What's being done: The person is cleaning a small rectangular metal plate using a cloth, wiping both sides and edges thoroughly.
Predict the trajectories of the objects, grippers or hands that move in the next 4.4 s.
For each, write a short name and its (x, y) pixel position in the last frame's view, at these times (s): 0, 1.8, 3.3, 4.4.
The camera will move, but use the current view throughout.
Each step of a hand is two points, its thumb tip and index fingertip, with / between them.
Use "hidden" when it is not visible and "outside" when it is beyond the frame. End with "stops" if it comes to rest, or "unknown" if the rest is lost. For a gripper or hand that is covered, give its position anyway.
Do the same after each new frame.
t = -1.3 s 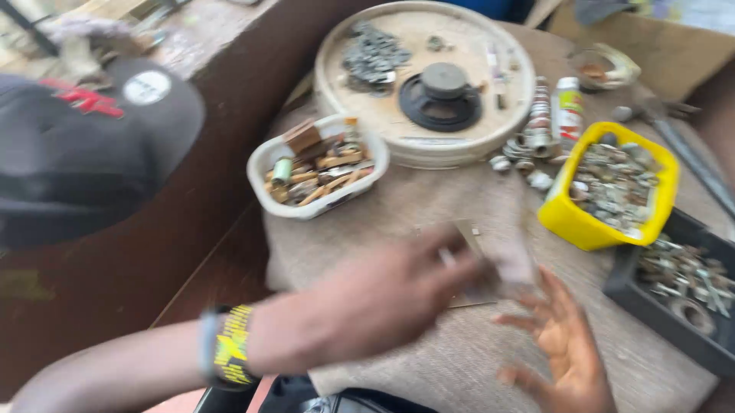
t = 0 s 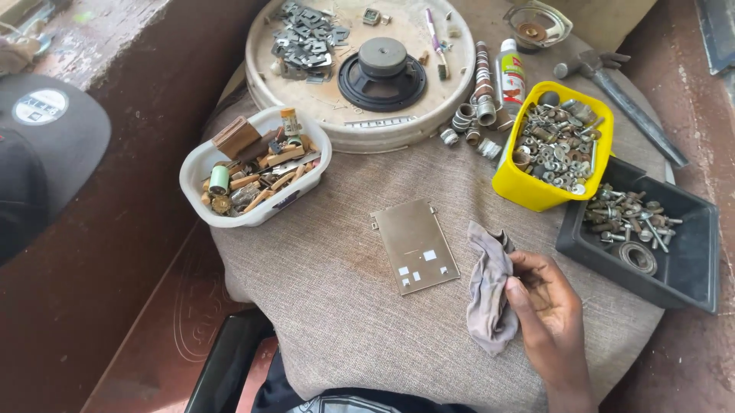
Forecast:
small rectangular metal plate: (415, 247) (415, 247) (408, 224) (418, 235)
pale grey-lilac cloth: (490, 287) (501, 275) (423, 218) (485, 219)
right hand: (509, 283)/(506, 259) (524, 271)/(531, 240) (421, 227)/(404, 213) (475, 219)/(462, 199)

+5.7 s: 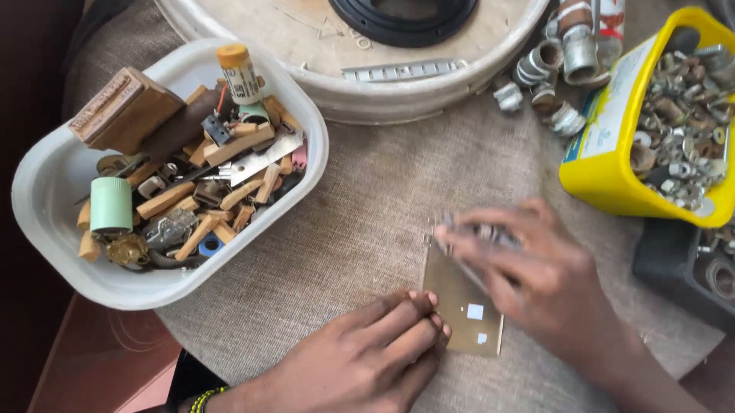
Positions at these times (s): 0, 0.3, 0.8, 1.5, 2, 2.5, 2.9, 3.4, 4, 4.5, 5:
small rectangular metal plate: (463, 293) (460, 288) (465, 296) (464, 291) (466, 287) (466, 288) (466, 288) (465, 286) (462, 281) (463, 276) (471, 276)
pale grey-lilac cloth: (480, 247) (466, 278) (469, 285) (465, 292) (476, 330) (504, 283) (523, 252) (509, 288) (518, 289) (522, 293) (521, 307)
left hand: (431, 351)/(441, 333) (433, 358)/(441, 337) (448, 366)/(427, 352) (443, 367)/(426, 352) (442, 357)/(427, 334) (438, 349)/(433, 331) (446, 342)/(456, 305) (451, 332)/(456, 297) (453, 344)/(473, 304) (442, 353)/(479, 302) (472, 356)/(500, 245)
right hand: (465, 251)/(439, 241) (456, 284)/(430, 264) (447, 288)/(433, 269) (439, 299)/(431, 277) (453, 325)/(442, 314) (489, 292)/(475, 272) (511, 259)/(491, 239) (488, 283)/(479, 263) (495, 273)/(488, 248) (504, 270)/(493, 236) (496, 286)/(483, 257)

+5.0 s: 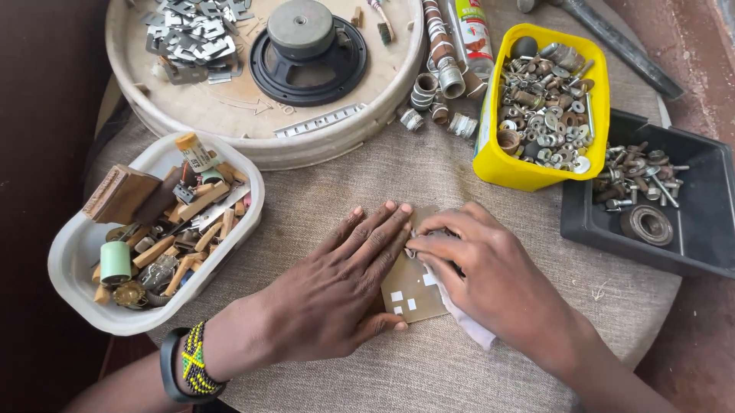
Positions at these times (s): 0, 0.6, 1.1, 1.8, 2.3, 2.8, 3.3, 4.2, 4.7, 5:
small rectangular metal plate: (411, 266) (406, 247) (413, 260) (401, 232) (397, 232) (393, 236) (397, 232) (403, 228) stops
pale grey-lilac cloth: (450, 281) (449, 260) (487, 275) (452, 246) (446, 243) (437, 244) (422, 244) (452, 312) (462, 322) (446, 308)
left hand: (410, 328)/(412, 231) (389, 307)/(396, 209) (412, 321)/(424, 207) (423, 288)/(381, 182) (397, 278)/(373, 205) (392, 282)/(374, 199) (375, 263)/(372, 203) (376, 234)/(367, 215) (378, 243)/(369, 223) (368, 222)/(367, 219)
right hand: (427, 268)/(410, 246) (434, 261)/(407, 233) (462, 266)/(443, 237) (418, 247)/(404, 220) (413, 229)/(402, 204) (399, 239)/(387, 226) (404, 252)/(386, 239) (436, 312)/(426, 309) (448, 345)/(432, 331) (438, 329)/(449, 327)

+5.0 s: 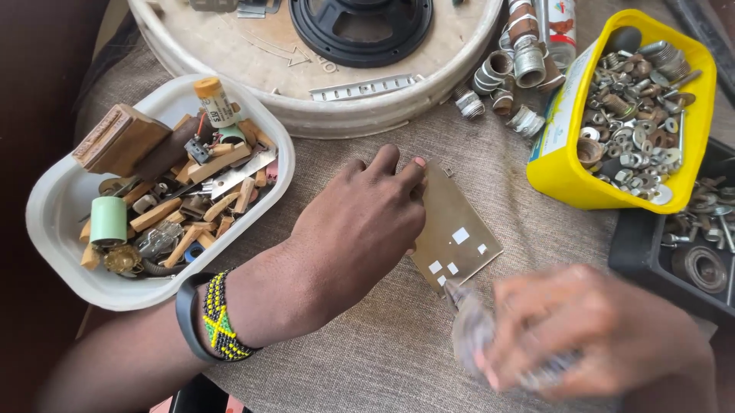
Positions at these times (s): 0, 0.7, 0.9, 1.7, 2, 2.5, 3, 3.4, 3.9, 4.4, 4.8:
pale grey-lilac cloth: (494, 338) (503, 282) (503, 305) (506, 290) (513, 278) (507, 294) (501, 301) (477, 311) (491, 309) (487, 316) (562, 284)
left hand: (403, 214)/(401, 210) (405, 214)/(404, 219) (403, 219)/(406, 220) (409, 215)/(407, 221) (408, 215)/(407, 217) (410, 218)/(406, 220) (418, 212)/(409, 219) (414, 216)/(409, 222) (414, 217)/(409, 223) (417, 216)/(410, 214) (419, 209)/(410, 203)
right hand: (482, 361)/(494, 361) (525, 268)/(491, 262) (473, 331)/(453, 293) (488, 300)/(472, 282) (480, 304)/(469, 285) (484, 293)/(478, 269) (480, 306)/(472, 288) (463, 307)/(452, 297) (488, 311)/(465, 292) (487, 311)/(468, 294) (551, 271)/(549, 256)

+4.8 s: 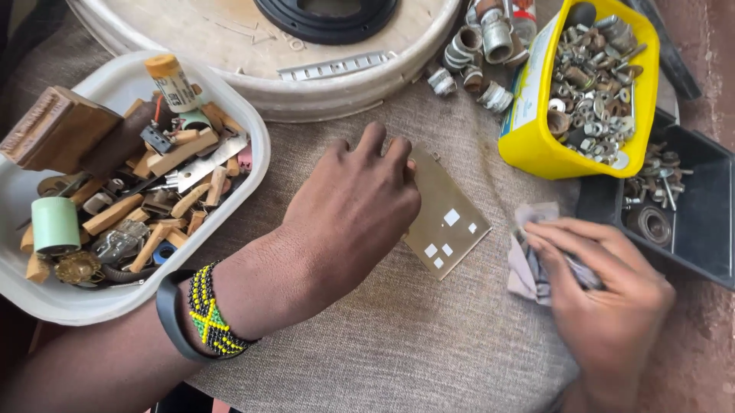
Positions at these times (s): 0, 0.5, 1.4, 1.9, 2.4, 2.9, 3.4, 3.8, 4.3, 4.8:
small rectangular metal plate: (434, 211) (429, 207) (423, 208) (422, 207) (424, 211) (419, 220) stops
pale grey-lilac cloth: (542, 252) (528, 287) (512, 242) (517, 243) (544, 254) (505, 229) (504, 238) (501, 242) (501, 241) (522, 261)
left hand: (402, 191)/(392, 185) (465, 247)/(490, 199) (456, 239)/(473, 205) (459, 237)/(473, 202) (456, 240)/(457, 221) (449, 232)/(442, 232) (448, 235)/(439, 241) (455, 233)/(451, 233) (460, 241)/(443, 240) (422, 187)/(417, 174)
right hand: (530, 241)/(529, 228) (510, 271)/(500, 264) (518, 263)/(488, 236) (516, 253)/(485, 241) (549, 233)/(537, 221) (494, 240)/(477, 225) (493, 252)/(480, 238) (504, 253)/(471, 241) (517, 273)/(468, 243) (484, 230)/(481, 211)

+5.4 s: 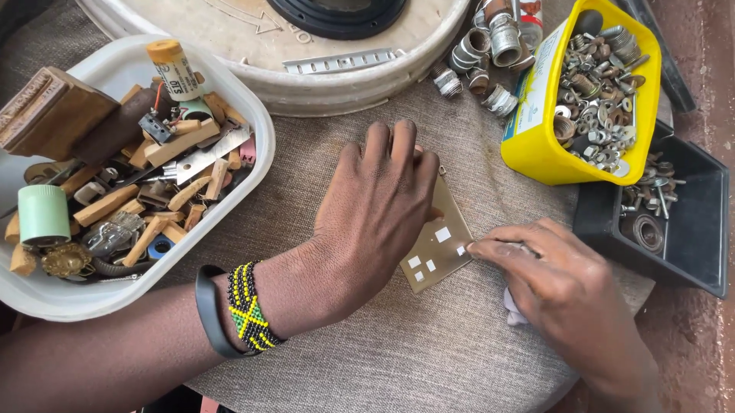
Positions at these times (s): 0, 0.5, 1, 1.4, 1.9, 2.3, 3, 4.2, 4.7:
small rectangular metal plate: (420, 226) (421, 228) (420, 229) (420, 230) (420, 229) (419, 230) (418, 236) (429, 241) (429, 241)
pale grey-lilac cloth: (517, 281) (529, 277) (519, 262) (504, 255) (500, 252) (525, 261) (513, 258) (497, 291) (496, 297)
left hand: (435, 216)/(409, 170) (436, 214)/(412, 171) (434, 217)/(411, 171) (435, 217)/(411, 167) (434, 219)/(411, 167) (436, 217)/(412, 168) (444, 169)/(404, 158) (465, 181)/(443, 169) (470, 186)/(445, 169)
right hand: (502, 263)/(472, 246) (512, 261)/(486, 251) (506, 274)/(481, 259) (496, 274)/(467, 264) (488, 274)/(469, 264) (507, 267)/(486, 257) (496, 267)/(477, 260) (467, 310)/(447, 322) (452, 324)/(453, 321)

